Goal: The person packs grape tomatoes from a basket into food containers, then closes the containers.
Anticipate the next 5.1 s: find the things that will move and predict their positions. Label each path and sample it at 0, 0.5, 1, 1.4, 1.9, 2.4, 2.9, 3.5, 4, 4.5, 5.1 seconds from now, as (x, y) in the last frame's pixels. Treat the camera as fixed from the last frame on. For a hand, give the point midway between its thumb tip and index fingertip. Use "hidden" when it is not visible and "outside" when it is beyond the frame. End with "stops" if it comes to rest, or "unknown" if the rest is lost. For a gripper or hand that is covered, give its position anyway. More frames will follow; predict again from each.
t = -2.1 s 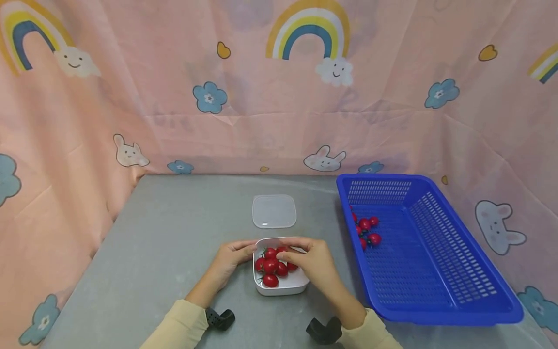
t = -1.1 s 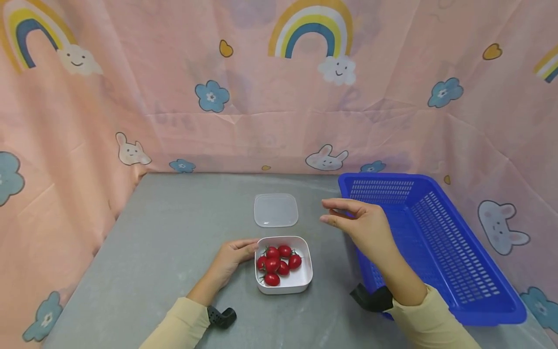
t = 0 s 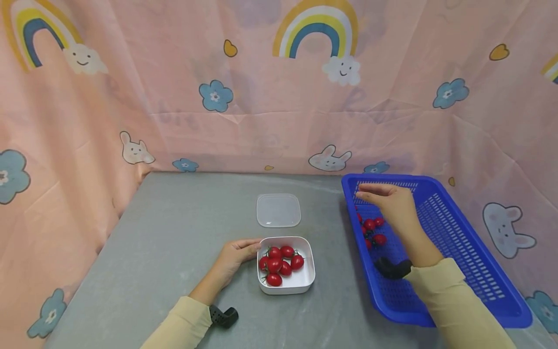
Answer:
red grape tomato: hidden hidden hidden hidden hidden (357, 207) (357, 197) (354, 189) (347, 189) (332, 204) (299, 236)
right hand: (365, 187) (372, 187) (366, 195) (363, 198) (360, 200) (360, 205) (363, 194) (361, 186) (355, 185) (340, 200) (308, 232)

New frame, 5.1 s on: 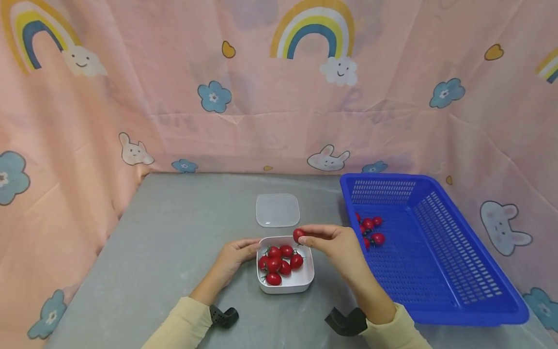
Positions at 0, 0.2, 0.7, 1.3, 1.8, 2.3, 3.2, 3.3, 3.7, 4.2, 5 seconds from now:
red grape tomato: (298, 235) (292, 240) (271, 248) (268, 253) stops
red grape tomato: (357, 217) (357, 217) (357, 217) (357, 217) (357, 217) (357, 217) (357, 217) (357, 217) (357, 217) (360, 214) (362, 195)
right hand: (307, 231) (300, 236) (278, 246) (277, 248) (301, 220) (343, 191) (369, 187) (368, 190) (364, 203) (361, 209) (367, 192)

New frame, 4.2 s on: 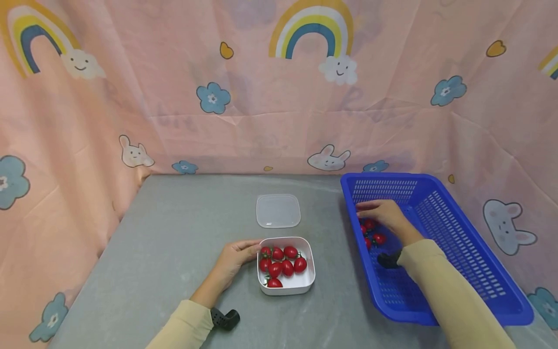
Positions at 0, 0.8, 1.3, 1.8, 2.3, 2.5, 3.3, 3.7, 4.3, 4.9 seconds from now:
red grape tomato: (360, 214) (363, 195) (355, 191) (340, 204) (316, 218) (308, 227) (287, 242) (280, 248) (276, 253) (276, 253)
right hand: (362, 209) (368, 191) (362, 188) (347, 198) (323, 213) (315, 220) (293, 237) (285, 244) (281, 250) (281, 249)

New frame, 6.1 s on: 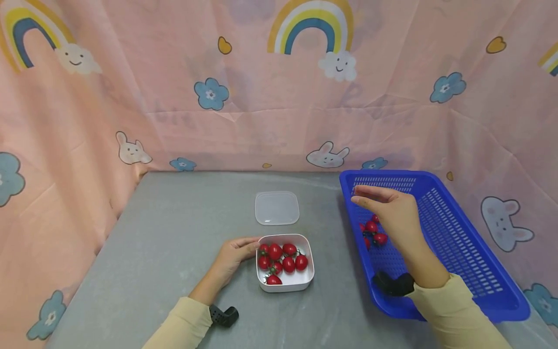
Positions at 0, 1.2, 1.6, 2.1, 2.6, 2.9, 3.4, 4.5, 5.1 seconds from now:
red grape tomato: (376, 218) (376, 218) (376, 218) (376, 216) (374, 193) (361, 190) (338, 201) (293, 234) (284, 243)
right hand: (361, 190) (390, 204) (385, 211) (382, 211) (381, 188) (371, 185) (346, 193) (300, 227) (289, 239)

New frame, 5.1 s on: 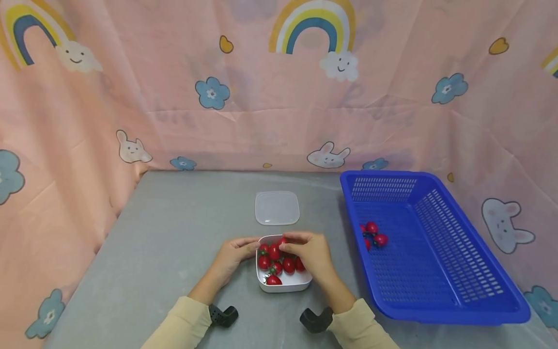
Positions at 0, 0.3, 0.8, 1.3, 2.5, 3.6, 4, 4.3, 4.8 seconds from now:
right hand: (289, 239) (289, 242) (290, 245) (290, 245) (358, 198) (382, 205) (379, 212) (381, 216) (378, 223)

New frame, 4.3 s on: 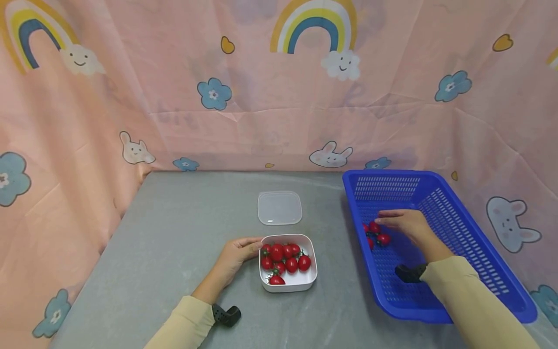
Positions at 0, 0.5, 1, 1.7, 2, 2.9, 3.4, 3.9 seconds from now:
red grape tomato: (374, 227) (374, 226) (378, 203) (345, 205) (329, 216) (288, 247) (271, 261) (269, 266)
right hand: (384, 216) (381, 222) (384, 199) (353, 200) (337, 211) (296, 242) (280, 258) (276, 263)

